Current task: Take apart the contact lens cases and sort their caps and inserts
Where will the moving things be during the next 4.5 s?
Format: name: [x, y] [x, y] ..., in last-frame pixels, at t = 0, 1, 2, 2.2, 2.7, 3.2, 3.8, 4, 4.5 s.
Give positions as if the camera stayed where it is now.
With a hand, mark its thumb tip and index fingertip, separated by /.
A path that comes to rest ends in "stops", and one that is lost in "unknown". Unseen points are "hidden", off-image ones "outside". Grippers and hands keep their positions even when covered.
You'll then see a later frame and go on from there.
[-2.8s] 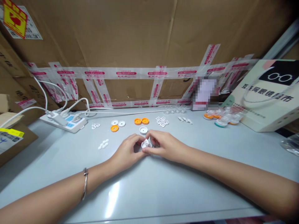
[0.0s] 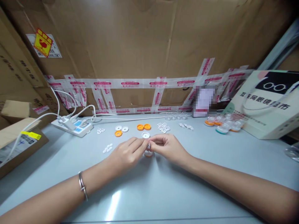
white lens holder stem: [149, 146] [146, 144] [139, 136] [138, 134] [145, 136] [144, 138] [145, 139] [146, 143] [146, 144]
white lens basket insert: hidden [147, 144] [171, 123] [169, 126] hidden hidden hidden hidden hidden
white lens basket insert: hidden hidden [139, 135] [138, 133] [146, 136] [144, 137] [146, 139] [146, 143] [146, 144]
left hand: [144, 149]/[151, 144] [145, 148]/[147, 143] [140, 137]/[143, 136] [139, 135]/[142, 134] [142, 138]/[142, 136] [143, 142]/[146, 135] [144, 144]/[147, 138] [143, 145]/[148, 141] [142, 148]/[146, 144]
right hand: [147, 146]/[142, 145] [145, 143]/[146, 145] [171, 123]/[172, 124] [171, 122]/[171, 124] [150, 137]/[145, 133] [145, 141]/[144, 137] [147, 140]/[146, 141] [146, 140]/[142, 142] [145, 143]/[143, 145]

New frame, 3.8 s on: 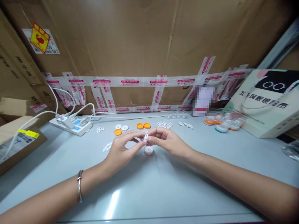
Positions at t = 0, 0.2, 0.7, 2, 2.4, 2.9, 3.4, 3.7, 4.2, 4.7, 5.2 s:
white round inner cap: [149, 150] [149, 150] [149, 150] [149, 150] [149, 150] [149, 150] [149, 150] [149, 150] [149, 150] [148, 148] [154, 130]
white lens holder stem: [146, 138] [146, 141] [147, 143] [146, 143] [138, 133] [138, 131] [146, 141] [173, 120] [182, 124] hidden hidden
white lens basket insert: [146, 138] [146, 141] [147, 143] [147, 143] [169, 120] [169, 123] hidden hidden hidden hidden hidden
left hand: [145, 142]/[147, 137] [143, 144]/[149, 139] [142, 146]/[146, 142] [143, 144]/[147, 142] [138, 136]/[138, 131] [138, 133]/[139, 132] [145, 140]/[143, 143] [141, 141]/[144, 141] [143, 147]/[146, 142] [151, 156]/[150, 141] [148, 155]/[148, 141]
right hand: [147, 139]/[147, 140] [147, 138]/[143, 141] [145, 141]/[144, 143] [145, 142]/[148, 141] [168, 118]/[168, 120] [166, 118]/[166, 121] [145, 142]/[144, 141] [171, 119]/[170, 119] [179, 118]/[184, 119] [145, 158]/[148, 148] [153, 136]/[151, 133]

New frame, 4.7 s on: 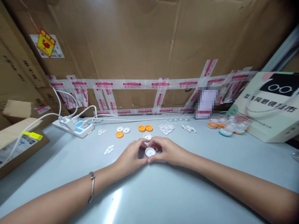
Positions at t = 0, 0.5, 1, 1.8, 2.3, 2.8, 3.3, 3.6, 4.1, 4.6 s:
white round inner cap: [150, 152] [156, 133] [152, 134] stops
orange cap: [150, 156] [150, 154] [149, 153] [149, 152] [149, 151] [149, 151] [152, 155] [148, 155] [149, 160] [150, 170]
small white gear: hidden [150, 152] [150, 151] [149, 150] [151, 151] hidden hidden hidden [152, 163] [153, 176]
left hand: [154, 160]/[152, 144] [150, 159]/[151, 145] [148, 157]/[150, 151] [149, 157]/[150, 151] [145, 152]/[148, 150] [147, 150]/[147, 152] [146, 154]/[144, 157] [141, 149]/[141, 150] [117, 151]/[115, 152] [147, 172]/[149, 168]
right hand: [147, 162]/[150, 152] [155, 139]/[153, 136] [152, 138]/[150, 132] [150, 139]/[145, 138] [151, 157]/[146, 150] [150, 156]/[144, 151] [151, 159]/[146, 154] [150, 159]/[145, 154] [150, 165]/[146, 155] [152, 184]/[150, 165]

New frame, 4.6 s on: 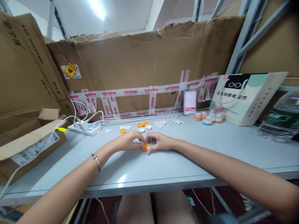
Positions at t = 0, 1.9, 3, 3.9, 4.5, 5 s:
small white gear: [146, 145] [122, 139] stops
left hand: [144, 148]/[146, 146] [117, 140]/[118, 142] [146, 147]/[143, 147] stops

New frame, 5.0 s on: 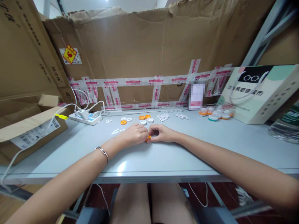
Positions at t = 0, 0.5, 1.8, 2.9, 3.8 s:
orange cap: [149, 138] [149, 138] [147, 138] [146, 135] [130, 123]
left hand: [149, 137]/[144, 138] [149, 136]/[143, 137] [102, 128]/[102, 130] [148, 138]/[148, 130] [131, 124]/[130, 125]
right hand: [148, 143]/[150, 138] [148, 143]/[150, 138] [148, 143]/[146, 137] [150, 143]/[146, 130] [150, 133]/[149, 129]

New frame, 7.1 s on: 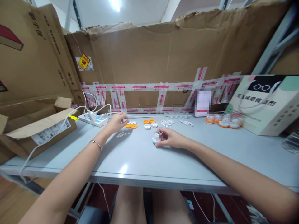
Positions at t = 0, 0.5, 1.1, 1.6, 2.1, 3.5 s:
clear lens case with green cap: [156, 139] [153, 138] [148, 136] [147, 136] [149, 135] [150, 135]
left hand: [128, 121]/[128, 121] [137, 127]/[137, 127] [154, 146]/[148, 139] [152, 144]/[150, 139] [155, 145]/[150, 138] [151, 145]/[153, 131]
right hand: [155, 146]/[157, 138] [151, 142]/[153, 137] [149, 140]/[155, 137] [155, 129]/[154, 134] [148, 141]/[157, 135] [145, 141]/[157, 140]

